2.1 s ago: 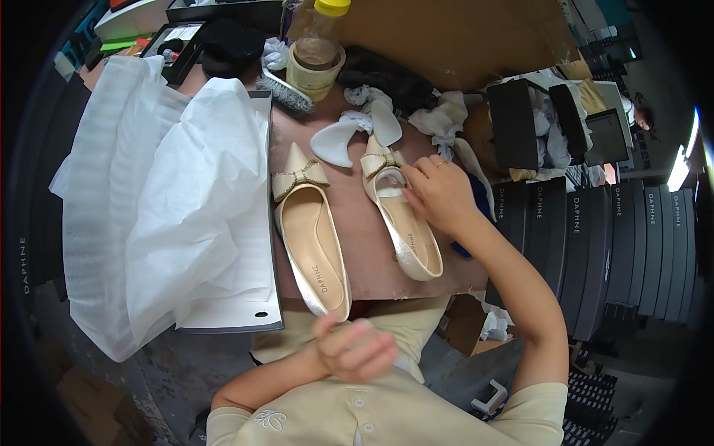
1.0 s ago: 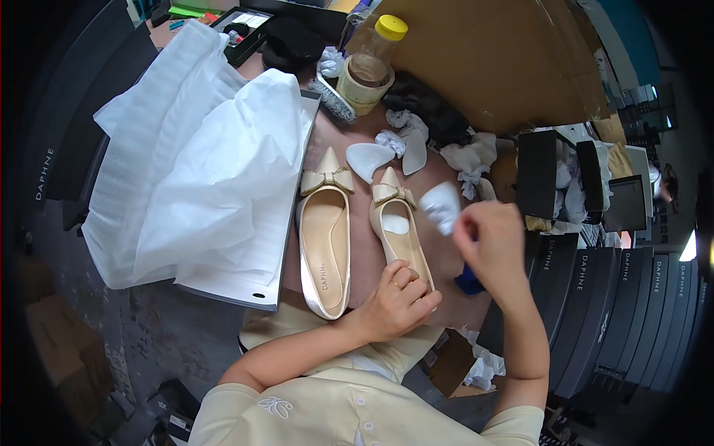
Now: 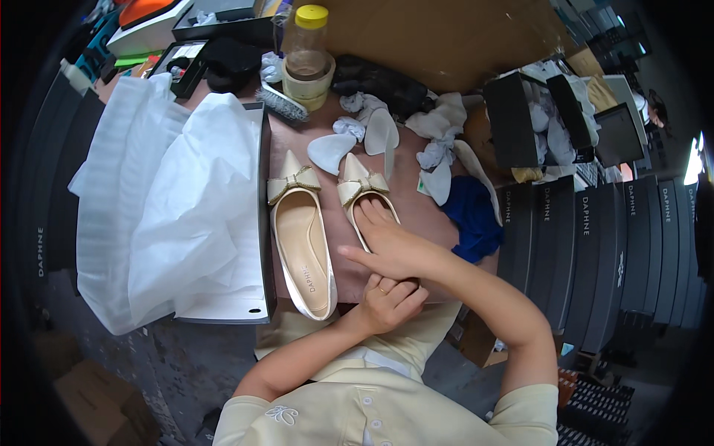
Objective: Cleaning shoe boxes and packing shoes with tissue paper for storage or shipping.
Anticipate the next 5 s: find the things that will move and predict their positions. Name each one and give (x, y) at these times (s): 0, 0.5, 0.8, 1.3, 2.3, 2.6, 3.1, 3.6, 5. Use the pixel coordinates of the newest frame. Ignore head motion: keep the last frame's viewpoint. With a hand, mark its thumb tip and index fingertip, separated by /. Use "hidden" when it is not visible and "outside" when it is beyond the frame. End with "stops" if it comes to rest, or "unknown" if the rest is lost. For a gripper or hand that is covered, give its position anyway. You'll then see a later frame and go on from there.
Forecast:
cream high-heeled shoe with bow: (301, 240) (301, 240) (301, 240) (301, 240) (301, 240) (301, 240) (301, 240) (302, 244) (337, 276)
cream high-heeled shoe with bow: (368, 212) (368, 219) (372, 220) (394, 240) (390, 239) (397, 231) (394, 264) (463, 340) (426, 253)
left hand: (418, 296)/(424, 289) (421, 307)/(426, 301) (424, 297)/(425, 289) (459, 309)/(453, 306) (455, 312)/(446, 310) (446, 315)/(441, 311) (380, 364)/(374, 365) (311, 342)/(280, 302) (336, 310)/(381, 300)
right hand: (345, 249)/(360, 217) (331, 235)/(354, 213) (351, 268)/(366, 231) (400, 214)/(404, 206) (406, 203)/(414, 194) (405, 218)/(406, 211) (398, 328)/(426, 285) (530, 349)/(510, 305) (468, 309)/(445, 308)

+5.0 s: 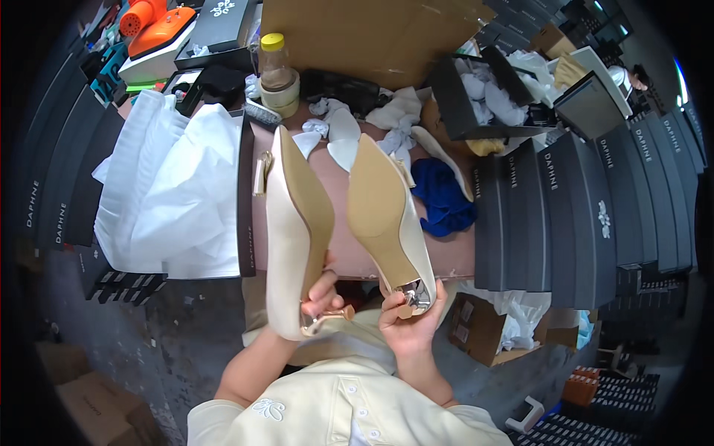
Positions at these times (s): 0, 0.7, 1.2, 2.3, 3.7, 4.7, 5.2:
cream high-heeled shoe with bow: (296, 234) (293, 266) (316, 269) (304, 253) (317, 247) (327, 268) (318, 257)
cream high-heeled shoe with bow: (387, 223) (371, 241) (405, 227) (391, 243) (380, 225) stops
left hand: (294, 262)/(332, 252) (314, 294)/(320, 326) (328, 278)/(345, 288) (323, 305)/(276, 249) (319, 292)/(304, 248) (305, 296)/(314, 258) (306, 277)/(316, 253)
right hand: (438, 278)/(411, 275) (421, 287)/(397, 303) (448, 291)/(405, 267) (388, 313)/(395, 305) (338, 231)/(339, 201) (374, 243)/(363, 195) (351, 186)/(344, 177)

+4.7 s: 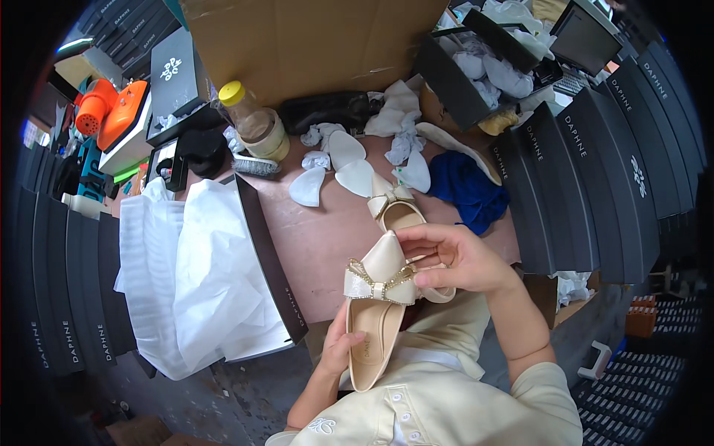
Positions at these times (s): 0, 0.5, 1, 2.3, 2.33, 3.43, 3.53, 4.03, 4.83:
cream high-heeled shoe with bow: (376, 312) (364, 296) (329, 268) stops
cream high-heeled shoe with bow: (404, 225) (404, 225) (404, 225) (404, 225) (404, 225) (393, 231) (399, 230) (411, 241) (411, 241)
flat white toe pad: (356, 177) (356, 177) (336, 164) (314, 244) stops
flat white toe pad: (346, 149) (346, 149) hidden (350, 164) (351, 157) hidden hidden hidden (401, 220)
left hand: (362, 336)/(360, 293) (357, 319)/(360, 288) (323, 286)/(301, 265) (341, 314)/(297, 291) (344, 325)/(295, 302) (432, 298)/(443, 279) (428, 298)/(440, 276) (484, 326)/(506, 308) (427, 317)/(445, 302)
right hand: (418, 287)/(393, 235) (376, 221)/(366, 210) (348, 170)/(348, 164) (366, 160)/(369, 142) (369, 155)/(373, 138) (386, 234)/(383, 224) (391, 226)/(384, 216) (505, 296)/(504, 291) (535, 278)/(537, 275)

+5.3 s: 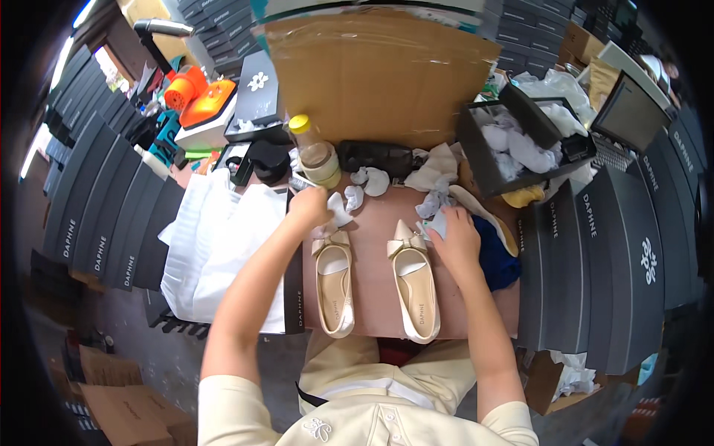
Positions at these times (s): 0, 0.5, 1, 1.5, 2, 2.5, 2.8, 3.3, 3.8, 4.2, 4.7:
cream high-heeled shoe with bow: (334, 283) (334, 283) (334, 283) (334, 283) (338, 294) (344, 290) (343, 295) (337, 289) (337, 290) (334, 289) (329, 290)
cream high-heeled shoe with bow: (415, 285) (415, 285) (415, 285) (415, 285) (415, 285) (415, 285) (415, 285) (415, 285) (415, 285) (415, 285) (403, 273)
crumpled tissue paper wad: (433, 203) (433, 203) (433, 203) (433, 203) (433, 203) (433, 203) (433, 203) (433, 203) (421, 208) (431, 215) (412, 264)
crumpled tissue paper wad: (354, 197) (354, 197) (354, 197) (354, 197) (354, 197) (344, 201) (335, 278) (333, 261) (340, 258) (336, 259) (331, 263)
curved white toe shaper: (337, 210) (323, 185) (214, 311) (316, 277) (334, 254) (340, 262) (337, 263) hidden hidden hidden hidden
curved white toe shaper: (435, 225) (443, 256) (412, 253) (417, 249) (409, 261) (409, 261) (409, 261) (409, 261) (409, 261) (409, 261) hidden
left hand: (328, 216)/(318, 207) (295, 194)/(302, 171) (201, 317)/(198, 305) (295, 280)/(293, 274) (340, 269)/(337, 262) (333, 264)/(348, 235) (323, 252)/(327, 238) (333, 269)/(329, 251) (343, 267)/(327, 254) (340, 265)/(324, 257) (426, 342)/(425, 309)
right hand: (437, 232)/(447, 215) (442, 243)/(444, 228) (426, 245)/(419, 242) (424, 246)/(434, 238) (421, 240)/(424, 229) (355, 205)/(350, 193) (351, 280)/(341, 265) (350, 262)/(341, 252) (405, 204)/(412, 197) (425, 227)/(426, 215) (416, 273)/(415, 265)

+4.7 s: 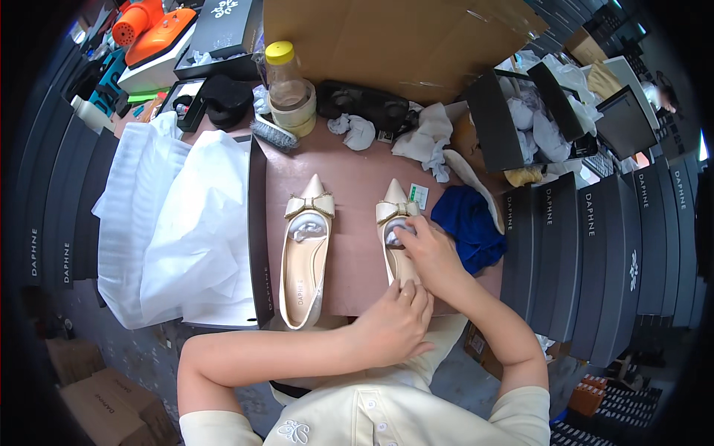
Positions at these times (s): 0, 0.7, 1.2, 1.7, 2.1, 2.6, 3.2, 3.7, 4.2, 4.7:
cream high-heeled shoe with bow: (306, 259) (306, 259) (306, 259) (306, 259) (306, 259) (306, 259) (419, 368) (402, 314) (365, 267) hidden
cream high-heeled shoe with bow: (399, 248) (403, 247) (402, 266) stops
white tissue shoe bag: (201, 217) (201, 217) (215, 200) (345, 209) (370, 252) (261, 174) (292, 167) (335, 204) (361, 253) (258, 180)
left hand: (421, 326)/(422, 290) (425, 321)/(432, 287) (199, 285)/(171, 260) (174, 292)/(155, 266) (274, 206)/(290, 188) (203, 208)/(168, 196) (204, 162)/(218, 110) (373, 286)/(387, 251) (334, 368)/(315, 336) (273, 300)/(274, 248)
right hand: (405, 244)/(407, 236) (401, 234)/(416, 208) (243, 219)/(223, 182) (354, 257)/(362, 234) (453, 264)/(441, 236) (287, 301)/(324, 230) (489, 440)/(462, 410) (469, 357)/(425, 343) (372, 305)/(357, 267) (423, 296)/(460, 249)

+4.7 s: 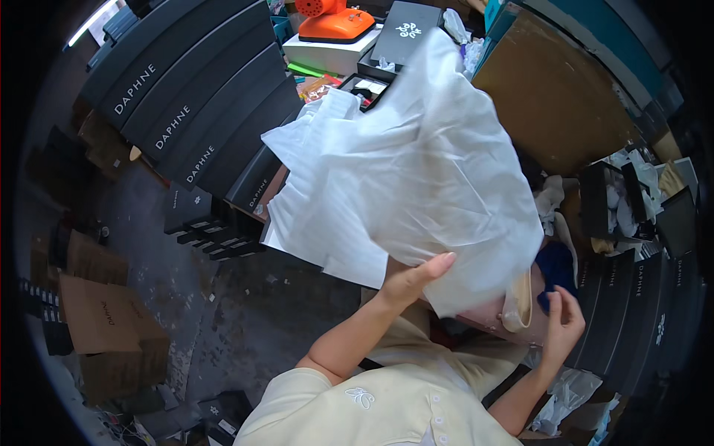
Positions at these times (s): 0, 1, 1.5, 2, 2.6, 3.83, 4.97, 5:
cream high-heeled shoe with bow: (518, 299) (518, 299) (518, 299) (518, 299) (518, 299) (518, 299) (540, 365) (542, 369)
white tissue shoe bag: (446, 184) (539, 273) (482, 189) (462, 185) (361, 194) hidden hidden hidden
white tissue shoe bag: (296, 139) (296, 139) (296, 139) (296, 139) (296, 139) (456, 197) (560, 243) (560, 250)
white ribbed foam sheet: (324, 212) (358, 194) (384, 206) (354, 184) (463, 221) (446, 211) stops
left hand: (460, 267)/(462, 234) (345, 227)/(329, 229) (376, 215)/(368, 182) (305, 200)/(307, 191) (314, 211)/(337, 219) (460, 323)/(473, 310) (552, 196)/(573, 184) (549, 206)/(568, 194)
right hand: (538, 298)/(559, 277) (538, 305)/(536, 279) (417, 228)/(458, 200) (409, 219)/(444, 205) (351, 256)/(370, 236) (467, 238)/(468, 221) (536, 414)/(547, 387) (542, 426)/(549, 399)

